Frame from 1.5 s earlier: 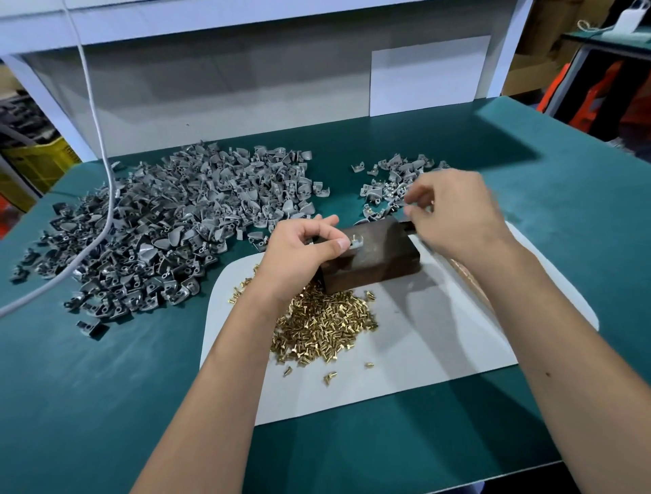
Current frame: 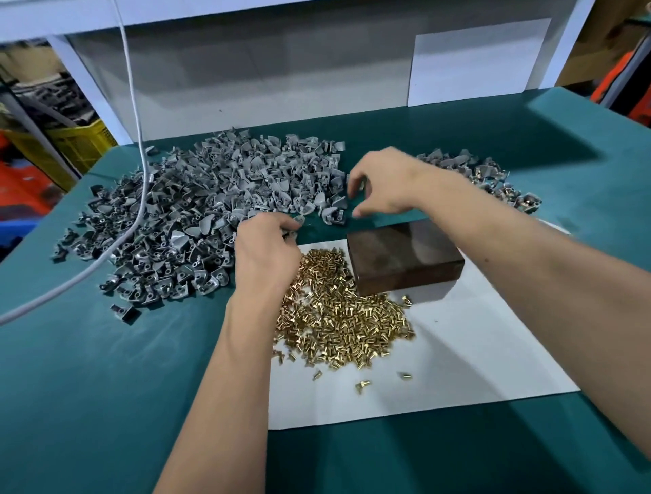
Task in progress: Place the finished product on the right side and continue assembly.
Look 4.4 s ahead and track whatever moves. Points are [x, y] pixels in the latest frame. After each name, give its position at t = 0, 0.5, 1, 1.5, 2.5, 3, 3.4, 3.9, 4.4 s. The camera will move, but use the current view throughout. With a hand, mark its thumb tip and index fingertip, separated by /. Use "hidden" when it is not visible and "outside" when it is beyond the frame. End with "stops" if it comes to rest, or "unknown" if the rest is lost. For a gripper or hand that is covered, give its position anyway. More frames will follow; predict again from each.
gray plastic clip: [296, 223] [306, 205] [268, 204] [255, 205] [311, 195] [362, 207] [373, 213] [373, 219] [371, 219]
left hand: [285, 236]/[295, 222] [300, 201]/[307, 210] [270, 207]/[263, 197] [252, 214]/[251, 196] [303, 199]/[302, 179] [357, 224]/[360, 197] [367, 228]/[367, 202] [370, 236]/[371, 210] [367, 235]/[365, 209]
right hand: [351, 216]/[353, 197] [312, 208]/[303, 204] [324, 279]/[315, 259] [295, 256]/[294, 250] [343, 213]/[348, 210] [389, 215]/[380, 202] [388, 214]/[383, 190] [385, 222]/[386, 201] [382, 224]/[386, 207]

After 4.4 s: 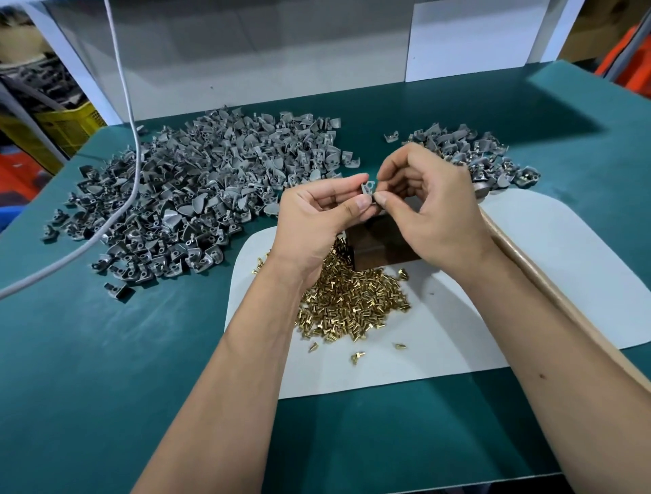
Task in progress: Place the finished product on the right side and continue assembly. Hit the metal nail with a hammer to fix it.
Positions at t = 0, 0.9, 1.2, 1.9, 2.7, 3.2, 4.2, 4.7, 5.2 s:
hammer with wooden handle: [534, 273] [534, 273] [534, 273] [534, 273] [534, 273] [495, 182] [458, 126] [427, 174] [439, 146]
gray plastic clip: [369, 190] [373, 181] [372, 183] [373, 188] [382, 186] [392, 216] stops
small brass nail: [373, 195] [378, 182] [376, 185] [378, 188] [383, 186] [390, 214] stops
left hand: [365, 208]/[363, 182] [377, 197]/[371, 175] [375, 200]/[371, 179] [374, 203]/[371, 188] [381, 200]/[379, 184] [382, 219]/[381, 203] [384, 220]/[386, 214] stops
right hand: [380, 196]/[384, 177] [388, 174]/[386, 175] [389, 178]/[385, 180] [389, 184]/[385, 187] [455, 165]/[458, 175] [493, 188]/[511, 208] [430, 146]/[438, 165] [413, 180]/[426, 193] [417, 163]/[423, 172]

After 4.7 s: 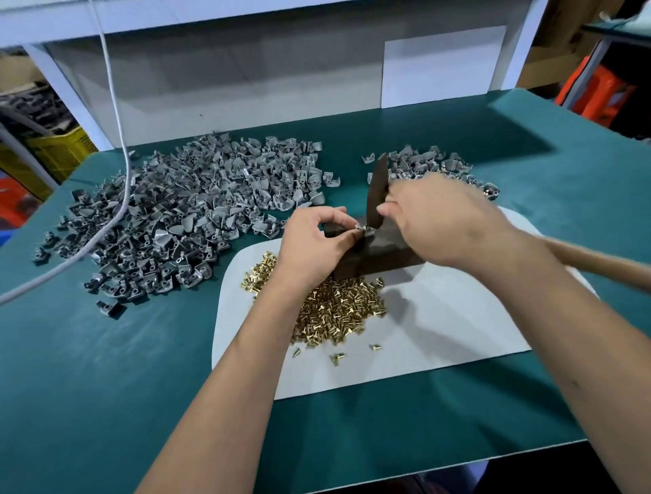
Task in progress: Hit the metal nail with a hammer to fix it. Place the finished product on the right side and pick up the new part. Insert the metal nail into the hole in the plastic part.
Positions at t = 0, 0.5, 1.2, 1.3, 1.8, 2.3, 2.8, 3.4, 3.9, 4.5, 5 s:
hammer with wooden handle: [384, 193] [390, 169] [377, 193] [382, 191] [455, 230] [511, 250] stops
gray plastic clip: [366, 231] [365, 228] [363, 230] [365, 231] [365, 227] [362, 226] [389, 220] [422, 214] stops
gray plastic clip: hidden hidden hidden hidden hidden hidden [276, 226] [260, 222] [262, 205] [336, 203] [348, 204]
left hand: [357, 234]/[358, 230] [357, 234]/[358, 228] [357, 235]/[357, 230] [358, 235]/[358, 230] [356, 230]/[362, 230] [352, 223]/[359, 226] [274, 233]/[280, 221] [272, 219]/[270, 211] [263, 200]/[269, 200] [330, 212]/[332, 198] [348, 217]/[346, 205]
right hand: [380, 197]/[393, 208] [382, 183]/[389, 190] [377, 207]/[384, 212] [380, 204]/[388, 218] [462, 235]/[457, 237] [357, 228]/[358, 218] [385, 179]/[420, 190] [310, 312]/[298, 297] [313, 269]/[314, 273] [357, 196]/[352, 193] [359, 199]/[354, 196]

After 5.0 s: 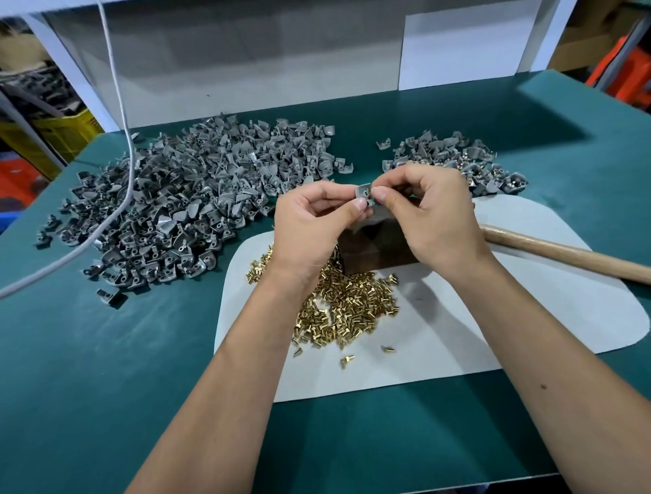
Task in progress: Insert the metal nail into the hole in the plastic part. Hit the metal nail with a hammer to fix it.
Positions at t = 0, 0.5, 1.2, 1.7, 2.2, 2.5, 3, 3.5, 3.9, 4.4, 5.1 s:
hammer with wooden handle: [549, 251] [549, 251] [549, 251] [549, 251] [549, 251] [549, 251] [549, 251] [549, 251] [471, 230] [473, 211] [413, 155]
gray plastic clip: [364, 194] [366, 196] [369, 197] [369, 201] [358, 194] [364, 193] [365, 192] [366, 198] [377, 221] stops
small brass nail: [370, 190] [370, 194] [373, 198] [369, 196] [365, 193] [367, 192] [370, 195] [371, 201] [375, 219] stops
left hand: [363, 208]/[362, 195] [365, 211]/[364, 197] [366, 207]/[368, 197] [371, 216]/[367, 183] [364, 212]/[356, 184] [353, 189]/[363, 204] [360, 211]/[357, 187] [364, 213]/[363, 187] [369, 226]/[369, 220] stops
right hand: [376, 189]/[371, 185] [377, 189]/[370, 188] [382, 197]/[376, 199] [383, 194]/[374, 195] [375, 192]/[374, 186] [378, 186]/[378, 189] [379, 191]/[378, 196] [377, 197]/[375, 200] [471, 217]/[479, 224] [483, 212]/[491, 227] [400, 172]/[415, 186]

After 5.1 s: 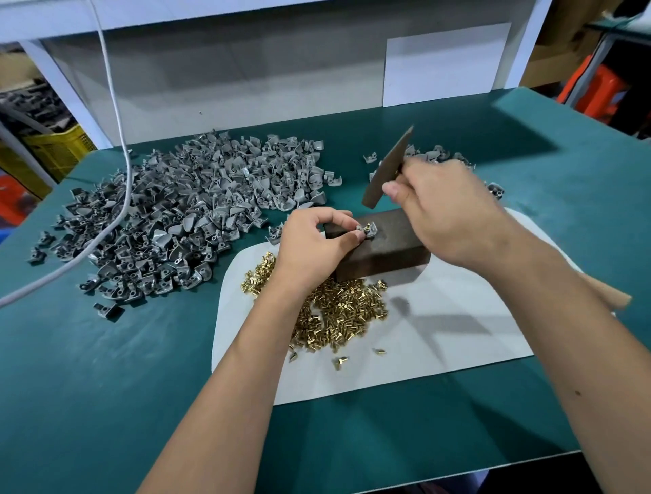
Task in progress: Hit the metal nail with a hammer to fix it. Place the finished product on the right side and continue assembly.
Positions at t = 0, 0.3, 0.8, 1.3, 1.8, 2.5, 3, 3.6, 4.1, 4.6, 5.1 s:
hammer with wooden handle: [394, 170] [404, 156] [385, 194] [395, 150] [379, 196] [446, 204] [453, 246] [505, 251] stops
gray plastic clip: [429, 214] [429, 214] [429, 214] [429, 214] [429, 214] [429, 214] [429, 214] hidden hidden hidden [434, 188]
left hand: [360, 234]/[357, 231] [360, 234]/[358, 230] [361, 234]/[358, 231] [360, 233]/[359, 228] [361, 235]/[358, 232] [356, 229]/[358, 231] [359, 229]/[363, 230] [328, 203]/[335, 216] [294, 225]/[299, 218] [288, 233]/[297, 223] [285, 233]/[285, 221]
right hand: [385, 184]/[399, 197] [395, 168]/[404, 180] [381, 204]/[394, 212] [384, 170]/[395, 176] [377, 202]/[393, 209] [437, 219]/[454, 218] [448, 245]/[447, 241] [381, 195]/[396, 199] [418, 196]/[425, 195] [428, 202]/[435, 199] [436, 187]/[433, 169]

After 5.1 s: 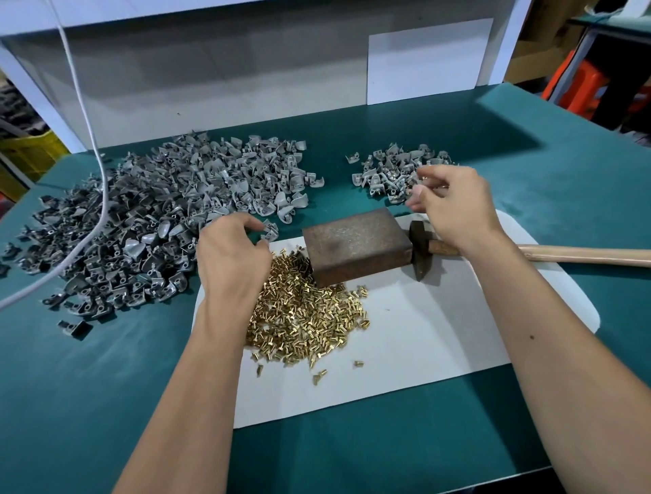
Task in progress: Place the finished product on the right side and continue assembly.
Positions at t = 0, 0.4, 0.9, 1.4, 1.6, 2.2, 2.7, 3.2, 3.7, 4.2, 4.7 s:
gray plastic clip: hidden [256, 231] [220, 218] [218, 218] [216, 220] [220, 220] [220, 219] [219, 219] [199, 219] [208, 218] [281, 206]
pile of brass nails: [302, 315] [302, 315] [302, 315] [265, 324] [249, 319] [275, 312] [266, 309] [264, 300] [283, 288] [260, 311] [289, 306]
left hand: [263, 239]/[263, 226] [254, 237]/[260, 232] [229, 221]/[218, 211] [230, 218]/[222, 214] [228, 218]/[220, 215] [234, 220]/[227, 216] [232, 218]/[224, 214] [232, 218]/[225, 213] [203, 224]/[192, 219] [209, 217]/[203, 212] [266, 213]/[269, 200]
right hand: [418, 188]/[414, 170] [384, 191]/[373, 177] [271, 290]/[265, 283] [256, 303]/[267, 290] [247, 341]/[271, 307] [338, 353]/[347, 360] [297, 379]/[302, 364] [268, 402]/[276, 385] [202, 366]/[215, 338] [250, 303]/[236, 301] [326, 218]/[323, 211]

